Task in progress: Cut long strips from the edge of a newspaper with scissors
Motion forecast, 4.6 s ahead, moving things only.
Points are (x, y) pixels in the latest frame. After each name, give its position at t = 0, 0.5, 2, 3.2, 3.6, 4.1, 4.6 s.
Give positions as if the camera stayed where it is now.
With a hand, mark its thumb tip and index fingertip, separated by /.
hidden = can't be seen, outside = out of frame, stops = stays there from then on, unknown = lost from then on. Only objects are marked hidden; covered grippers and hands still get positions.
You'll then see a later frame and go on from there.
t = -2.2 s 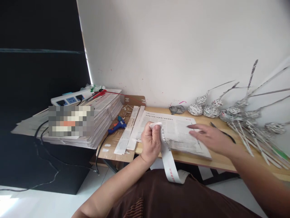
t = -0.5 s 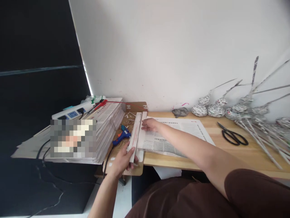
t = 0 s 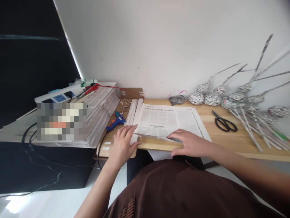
newspaper sheet: (169, 122) (172, 128) stops
left hand: (138, 140)/(136, 127) (146, 149)/(151, 143) (168, 152)/(171, 143) (165, 152)/(167, 143) (166, 152)/(169, 144) (167, 152)/(170, 144) (166, 148)/(172, 145)
right hand: (170, 153)/(166, 139) (194, 159)/(184, 150) (189, 154)/(184, 145) (187, 153)/(183, 141) (189, 153)/(183, 145) (189, 152)/(182, 147) (192, 151)/(186, 148)

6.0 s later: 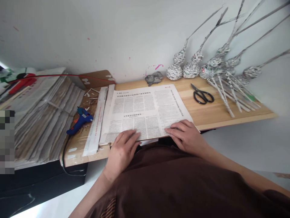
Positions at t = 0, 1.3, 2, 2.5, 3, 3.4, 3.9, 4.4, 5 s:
left hand: (137, 142)/(139, 133) (142, 138)/(147, 133) (135, 129)/(129, 130) (135, 125)/(128, 124) (135, 125)/(127, 123) (121, 126)/(113, 118) (112, 128)/(107, 119) (107, 125)/(104, 119) (103, 121)/(96, 116)
right hand: (171, 134)/(166, 131) (168, 134)/(165, 133) (167, 124)/(174, 123) (167, 120)/(172, 120) (167, 121)/(172, 119) (174, 119)/(179, 116) (184, 120)/(186, 113) (186, 119)/(195, 121) (185, 126)/(188, 114)

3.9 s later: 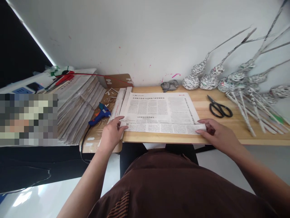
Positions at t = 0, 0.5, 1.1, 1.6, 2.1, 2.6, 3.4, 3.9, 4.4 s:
newspaper sheet: (161, 113) (161, 112) (161, 114) (157, 114) (171, 119) (163, 118) (159, 114) (154, 112) (153, 111)
left hand: (126, 126)/(123, 117) (123, 122)/(121, 116) (120, 118)/(115, 113) (147, 121)/(150, 117) (141, 116)/(144, 114) (127, 110)/(128, 106) (158, 124)/(160, 122) (149, 118)/(154, 115) (147, 116)/(151, 113)
right hand: (198, 130)/(200, 124) (200, 129)/(209, 134) (200, 136)/(203, 125) (195, 137)/(199, 126) (186, 142)/(184, 136) (189, 141)/(185, 137) (175, 131)/(173, 124) (193, 127)/(190, 126) (217, 110)/(218, 110)

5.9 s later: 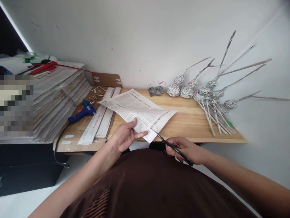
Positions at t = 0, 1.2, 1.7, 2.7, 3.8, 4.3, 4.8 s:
newspaper sheet: (137, 112) (138, 112) (140, 113) (142, 114) (143, 116) stops
left hand: (137, 120)/(140, 117) (138, 121)/(141, 119) (141, 122)/(144, 121) (153, 132)/(149, 127) (153, 133)/(150, 127) (156, 136)/(154, 131) (156, 137)/(154, 131)
right hand: (165, 152)/(173, 155) (164, 153)/(175, 156) (163, 147)/(172, 154) (161, 147)/(170, 153) (163, 152)/(173, 154) (159, 148)/(170, 154) (160, 149)/(168, 153)

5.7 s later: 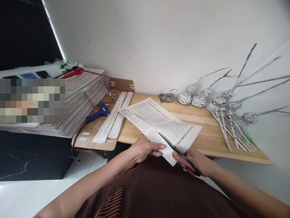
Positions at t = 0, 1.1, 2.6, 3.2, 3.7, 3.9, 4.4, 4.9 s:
black scissors: (179, 153) (202, 161) (181, 152) (182, 153) stops
left hand: (168, 147)/(165, 139) (160, 138)/(159, 133) (163, 142)/(160, 132) (164, 141)/(161, 135) (164, 141)/(161, 135) (157, 135)/(156, 130) (156, 137)/(155, 131) (157, 139)/(155, 131)
right hand: (169, 157)/(178, 162) (199, 163)/(204, 175) (172, 154)/(181, 161) (173, 153)/(185, 161) (172, 154)/(187, 160) (174, 155)/(189, 159) (173, 156)/(186, 158) (175, 157)/(188, 159)

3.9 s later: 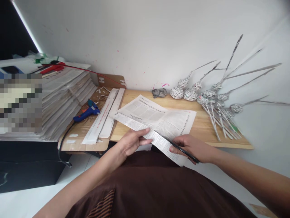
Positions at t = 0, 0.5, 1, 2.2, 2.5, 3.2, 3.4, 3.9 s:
left hand: (150, 131)/(149, 126) (150, 133)/(148, 127) (151, 135)/(149, 127) (153, 138)/(151, 128) (146, 129)/(145, 125) stops

